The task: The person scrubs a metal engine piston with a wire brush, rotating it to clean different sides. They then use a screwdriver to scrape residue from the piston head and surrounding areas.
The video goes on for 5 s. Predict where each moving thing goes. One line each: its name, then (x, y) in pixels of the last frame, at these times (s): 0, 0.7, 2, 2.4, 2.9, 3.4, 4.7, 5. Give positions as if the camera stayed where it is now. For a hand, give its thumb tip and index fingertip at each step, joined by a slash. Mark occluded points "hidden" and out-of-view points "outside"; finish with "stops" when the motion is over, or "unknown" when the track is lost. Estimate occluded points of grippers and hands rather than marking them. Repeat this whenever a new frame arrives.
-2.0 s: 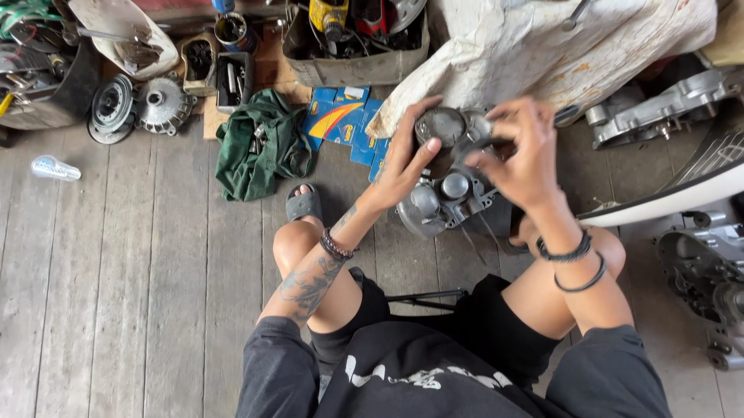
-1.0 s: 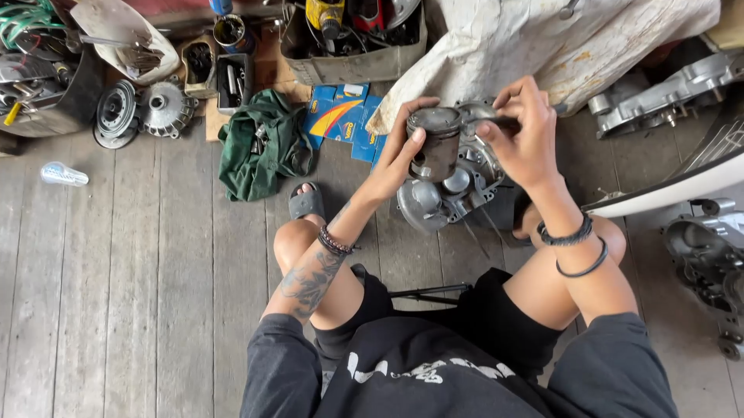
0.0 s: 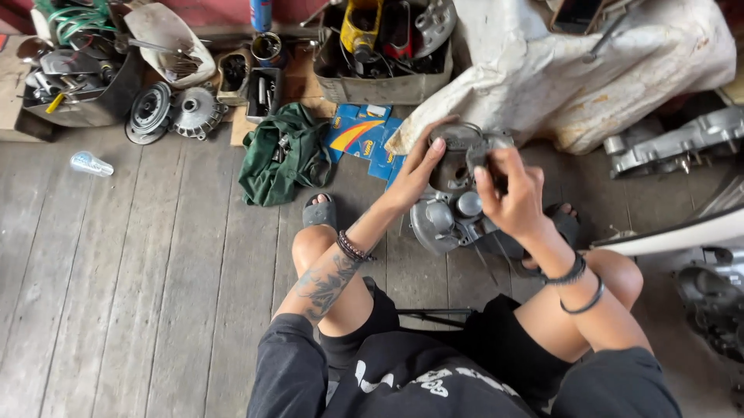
dark-handled wire brush: (494, 172) (490, 185) (503, 160) (513, 155) (523, 158) (526, 181) (527, 194) (513, 190)
left hand: (440, 138)/(453, 111) (439, 139)/(451, 115) (424, 129)/(444, 111) (425, 135)/(451, 107) (425, 136)/(460, 110) (452, 147)/(467, 127) (438, 137)/(467, 132) (450, 153)/(465, 121)
right hand: (475, 170)/(481, 164) (471, 175)/(474, 172) (485, 153)/(488, 147) (492, 147)/(495, 139) (498, 149)/(502, 143) (478, 179)/(480, 172) (472, 185)/(474, 182) (465, 197)/(469, 192)

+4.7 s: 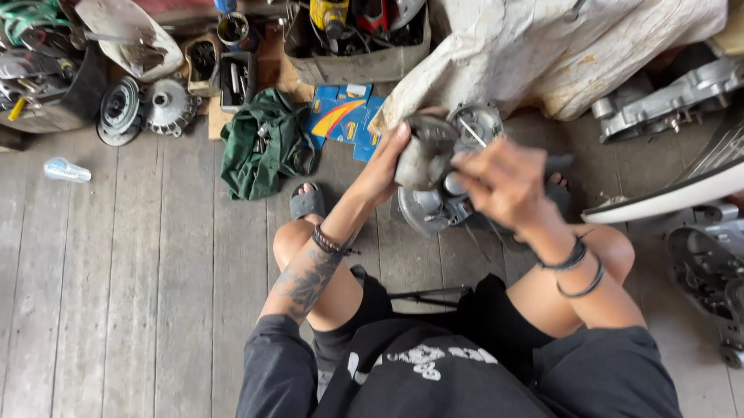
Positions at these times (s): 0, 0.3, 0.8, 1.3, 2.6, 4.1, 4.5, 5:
dark-handled wire brush: (507, 174) (493, 171) (489, 173) (490, 167) (512, 142) (529, 128) (523, 142) (528, 133)
left hand: (411, 120)/(442, 112) (423, 136)/(438, 100) (418, 132)/(429, 98) (413, 128)/(431, 95) (403, 124)/(449, 116) (430, 132)/(458, 117) (428, 134)/(456, 119) (425, 132)/(452, 110)
right hand: (450, 168)/(452, 165) (444, 181)/(448, 176) (438, 180)/(445, 179) (448, 178)/(450, 171) (494, 155)/(474, 140) (466, 175)/(501, 146) (454, 196)/(482, 167) (460, 178)/(492, 147)

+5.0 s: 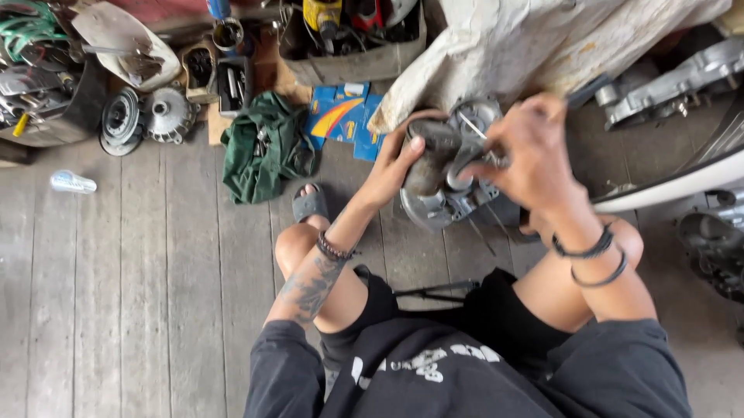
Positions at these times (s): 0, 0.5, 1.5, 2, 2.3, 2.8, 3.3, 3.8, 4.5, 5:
metal engine piston: (429, 154) (429, 149) (427, 143) (424, 147) (426, 145) (422, 141) (421, 142) (420, 138) (423, 147) (428, 159)
dark-handled wire brush: (525, 128) (529, 121) (501, 138) (497, 136) (513, 130) (517, 121) (511, 126) (501, 126) (495, 132) (527, 116)
left hand: (420, 132)/(446, 108) (422, 131)/(441, 102) (417, 129)/(434, 97) (419, 133)/(430, 99) (420, 135)/(431, 101) (421, 137)/(417, 95) (421, 141)/(413, 97) (423, 144)/(406, 94) (406, 137)/(425, 103) (411, 124)/(448, 112)
right hand: (458, 177)/(490, 144) (464, 169)/(502, 140) (440, 192)/(473, 158) (438, 187)/(472, 161) (458, 174)/(489, 138) (455, 162)/(493, 135) (455, 170)/(489, 138) (446, 175)/(480, 144) (457, 176)/(481, 147) (487, 142)/(523, 118)

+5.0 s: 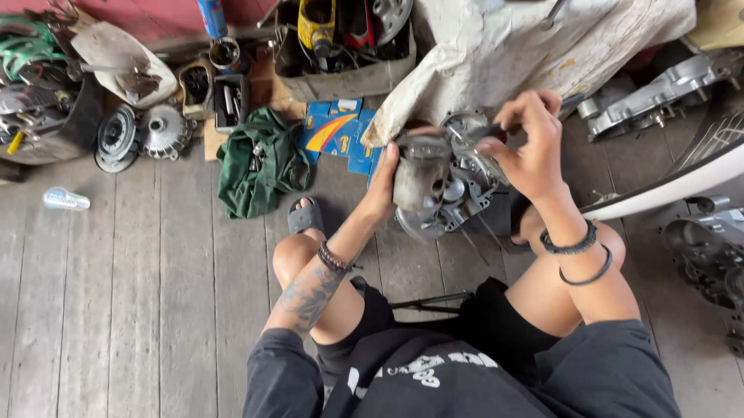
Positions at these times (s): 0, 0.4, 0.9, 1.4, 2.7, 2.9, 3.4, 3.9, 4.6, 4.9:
metal engine piston: (421, 170) (415, 174) (413, 168) (412, 168) (404, 217) (414, 251) (421, 308) (411, 326) outside outside
dark-handled wire brush: (511, 128) (509, 138) (496, 143) (501, 136) (478, 199) (472, 247) (479, 306) (471, 300) (495, 382) outside
left hand: (404, 136)/(439, 125) (388, 134)/(454, 132) (373, 134)/(444, 124) (377, 136)/(440, 120) (424, 231)/(411, 173) (430, 265)/(417, 209) (439, 330)/(425, 261) (419, 348)/(413, 279) outside/(424, 360) outside
right hand: (475, 153)/(509, 130) (512, 138)/(507, 124) (465, 166)/(485, 135) (491, 136)/(490, 128) (439, 229)/(460, 203) (443, 272)/(457, 248) (452, 336)/(461, 300) (451, 322)/(464, 295) outside/(481, 361) outside

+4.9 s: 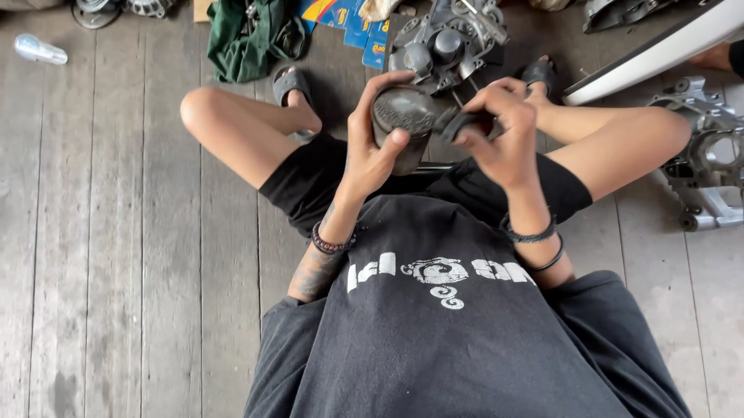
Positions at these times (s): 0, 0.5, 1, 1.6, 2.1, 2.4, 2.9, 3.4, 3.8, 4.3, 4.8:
metal engine piston: (403, 123) (412, 170) (410, 175) (404, 171) (406, 172) (401, 168) (408, 172) (402, 184) (405, 199) (404, 199) (400, 195)
dark-handled wire brush: (479, 117) (482, 169) (479, 175) (482, 166) (471, 182) (470, 177) (478, 183) (466, 200) (491, 183) (487, 187) (481, 187)
left hand: (405, 131)/(409, 79) (410, 178)/(423, 117) (411, 187)/(420, 122) (407, 189)/(412, 121) (407, 191)/(414, 123) (405, 191)/(408, 112) (412, 192)/(417, 117) (409, 212)/(411, 130) (401, 228)/(415, 146) (400, 228)/(412, 150) (397, 219)/(406, 146)
right hand: (456, 142)/(466, 121) (458, 206)/(473, 166) (454, 212)/(472, 174) (453, 199)/(466, 160) (442, 218)/(464, 178) (435, 220)/(457, 172) (443, 225)/(467, 171) (431, 247)/(451, 192) (461, 219)/(470, 176) (457, 220)/(473, 180) (450, 220)/(466, 179)

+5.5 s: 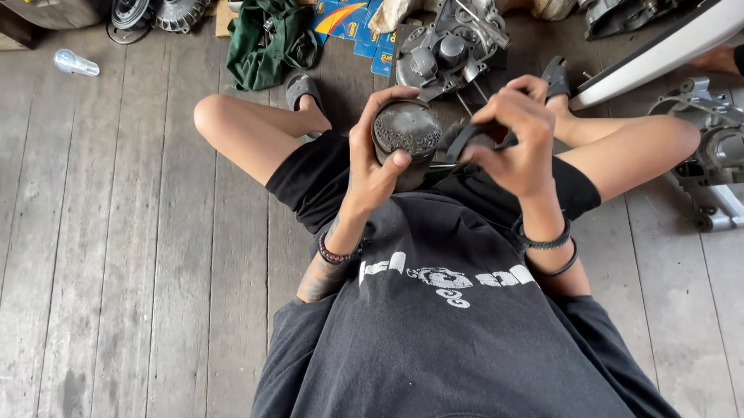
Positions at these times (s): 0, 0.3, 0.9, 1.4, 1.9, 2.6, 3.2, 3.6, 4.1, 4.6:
metal engine piston: (407, 138) (407, 126) (407, 140) (416, 156) (419, 160) (424, 155) (426, 170) (425, 181) (420, 174) (420, 168)
dark-handled wire brush: (492, 129) (491, 127) (492, 146) (506, 132) (500, 162) (510, 140) (545, 118) (532, 128) (523, 124) (523, 122)
left hand: (409, 159)/(412, 89) (394, 155)/(411, 82) (381, 196)/(413, 102) (391, 180)/(432, 120) (396, 164)/(435, 123) (380, 142)/(441, 114) (380, 154)/(445, 135) (376, 167)/(446, 146) (358, 161)/(438, 129) (359, 150)/(438, 124)
right hand: (456, 168)/(476, 127) (451, 168)/(472, 126) (458, 181)/(471, 146) (463, 156)/(495, 138) (434, 197)/(476, 175) (473, 173)/(468, 151) (492, 169)/(487, 140) (485, 180)/(476, 157) (479, 169)/(472, 147) (484, 166)/(476, 139)

